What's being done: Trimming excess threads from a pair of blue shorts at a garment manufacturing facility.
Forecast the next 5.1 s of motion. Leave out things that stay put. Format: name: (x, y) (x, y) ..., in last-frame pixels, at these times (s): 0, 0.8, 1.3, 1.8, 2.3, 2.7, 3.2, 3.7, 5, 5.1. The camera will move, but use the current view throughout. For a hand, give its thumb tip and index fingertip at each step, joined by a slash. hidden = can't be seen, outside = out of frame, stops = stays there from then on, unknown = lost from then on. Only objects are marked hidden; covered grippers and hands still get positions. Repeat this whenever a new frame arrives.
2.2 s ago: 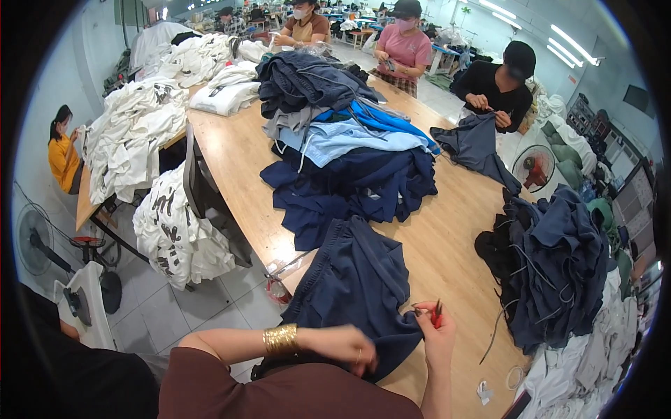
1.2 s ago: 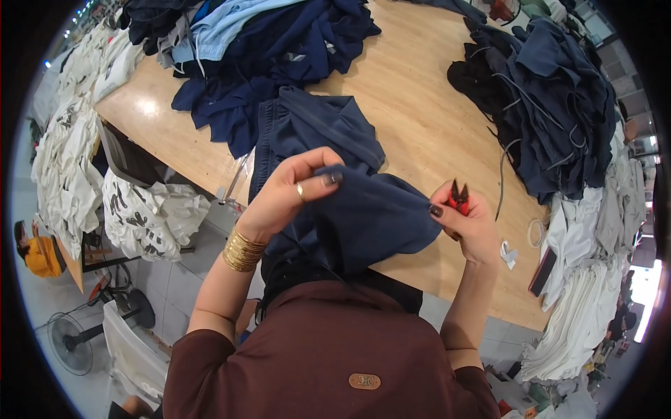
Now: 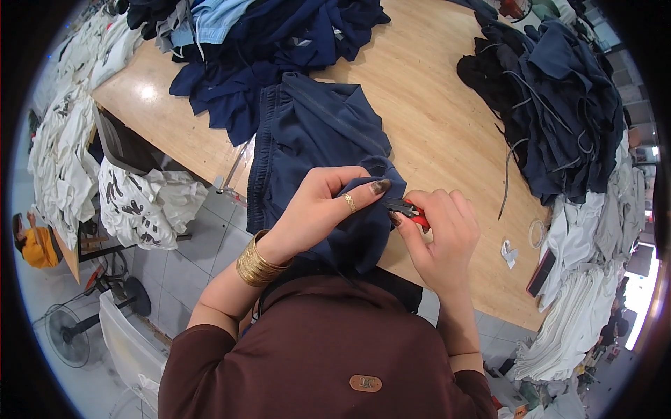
slate blue shorts: (320, 157) (324, 155) (322, 155) (321, 162) (323, 162) (321, 151) (326, 188) (330, 185) (318, 164) (318, 164)
red thread snips: (411, 214) (420, 213) (442, 208) (422, 209) (401, 247) (402, 235) (398, 321) (420, 340) (417, 219) (412, 222)
left hand: (377, 187)/(382, 197) (374, 189)/(379, 197) (370, 187)/(378, 195) (368, 205)/(380, 221) (386, 194)/(394, 198) (378, 178)/(387, 184) (299, 194)/(316, 196) (313, 195)/(331, 197) (360, 201)/(376, 206) (363, 204)/(377, 207)
right hand: (397, 216)/(410, 206) (406, 215)/(418, 206) (412, 214)/(423, 190) (404, 201)/(407, 186) (406, 235)/(398, 220) (408, 234)/(397, 203) (376, 339)/(360, 331) (389, 350)/(383, 339) (398, 224)/(418, 207) (395, 225)/(412, 210)

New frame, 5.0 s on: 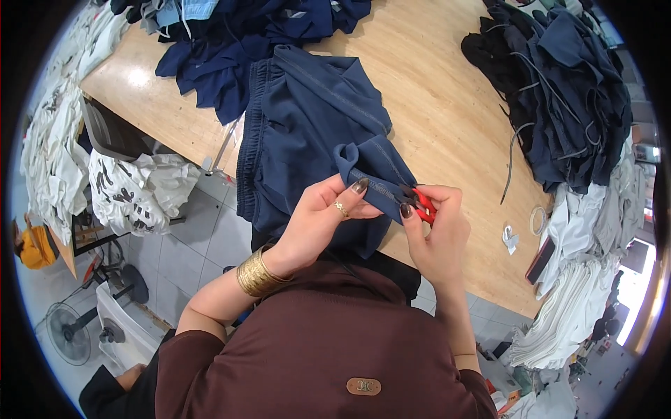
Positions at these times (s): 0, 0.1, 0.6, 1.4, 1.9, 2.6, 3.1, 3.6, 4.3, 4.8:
slate blue shorts: (312, 141) (313, 142) (315, 146) (331, 146) (365, 136) (356, 140) (337, 134) (351, 154) (368, 147) (335, 143)
red thread snips: (420, 203) (415, 206) (415, 214) (365, 164) (378, 175) (374, 192) (498, 210) (402, 182) (470, 177) (462, 183)
left hand: (359, 183)/(377, 188) (363, 187)/(378, 189) (365, 197)/(380, 196) (304, 172)/(308, 175) (357, 167)/(353, 171) (324, 158)/(340, 155) (361, 170)/(369, 177) (326, 135)/(336, 134) (381, 156)/(387, 168) (392, 181)/(396, 189)
right hand: (400, 208)/(422, 191) (396, 209)/(416, 194) (395, 212)/(412, 203) (356, 170)/(360, 162) (369, 188)/(374, 176) (374, 190)/(384, 184) (482, 195)/(488, 176) (389, 184)/(391, 178) (446, 174)/(443, 166) (436, 177)/(436, 167)

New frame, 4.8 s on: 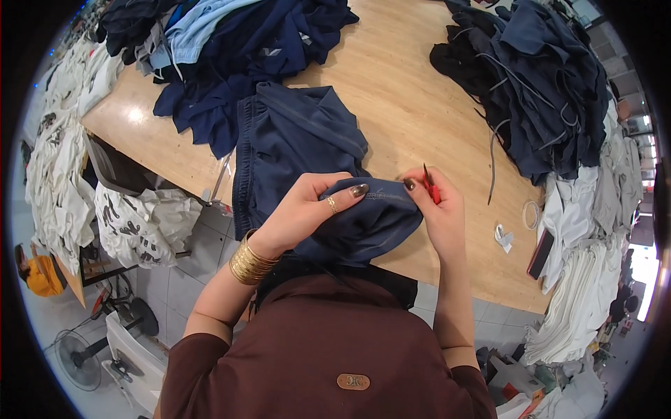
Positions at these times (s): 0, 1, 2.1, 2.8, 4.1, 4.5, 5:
slate blue shorts: (309, 166) (302, 164) (304, 162) (306, 163) (320, 180) (305, 165) (313, 164)
red thread snips: (432, 186) (406, 214) (413, 211) (489, 191) (468, 196) (421, 210) (424, 258)
left hand: (361, 192)/(367, 200) (363, 189)/(376, 192) (366, 196)/(372, 200) (352, 182)/(369, 187) (302, 150)/(320, 152) (356, 175)/(376, 185) (323, 142)/(352, 148)
right hand: (406, 184)/(406, 176) (389, 211)/(402, 201) (396, 210)/(407, 201) (464, 177)/(472, 164) (442, 194)/(437, 195) (400, 204)/(399, 188) (417, 249)/(411, 227)

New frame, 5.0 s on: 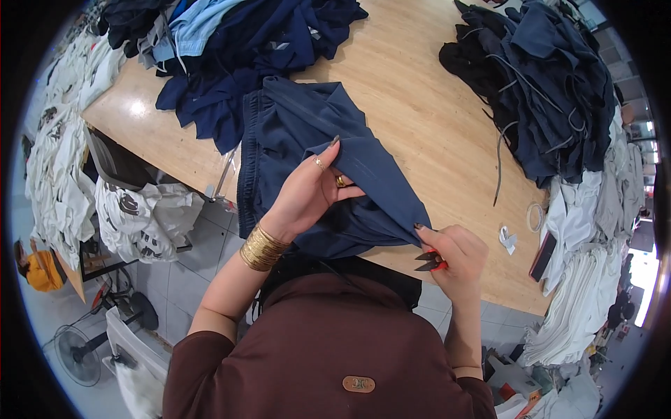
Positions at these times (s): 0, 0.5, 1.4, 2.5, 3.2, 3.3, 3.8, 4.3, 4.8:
red thread snips: (433, 261) (448, 226) (419, 212) (470, 164) (410, 215) (436, 206) (475, 218) (444, 239) (428, 255)
left hand: (333, 140)/(363, 147) (355, 175)/(375, 180) (364, 195)/(378, 189) (348, 225)/(340, 216) (350, 216)/(350, 202) (348, 213)/(343, 198) (317, 180)/(314, 186) (319, 176)/(314, 165) (333, 183)/(355, 185)
right hand: (425, 251)/(421, 230) (418, 232)/(439, 201) (405, 215)/(415, 204) (458, 163)/(463, 151) (397, 216)/(397, 204) (423, 203)/(426, 192) (460, 200)/(468, 199) (429, 221)/(438, 217) (419, 231)/(426, 230)

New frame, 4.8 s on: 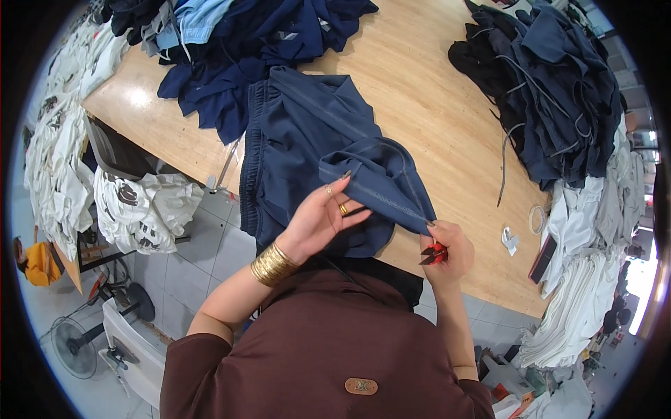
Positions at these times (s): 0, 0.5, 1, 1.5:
red thread snips: (434, 253) (470, 216) (430, 219) (438, 215)
left hand: (341, 177)/(363, 180) (372, 186)/(394, 201) (382, 189)/(402, 200) (379, 192)/(399, 197)
right hand: (426, 229)/(434, 229) (454, 219)/(470, 197) (409, 215)/(431, 201) (417, 208)/(432, 202)

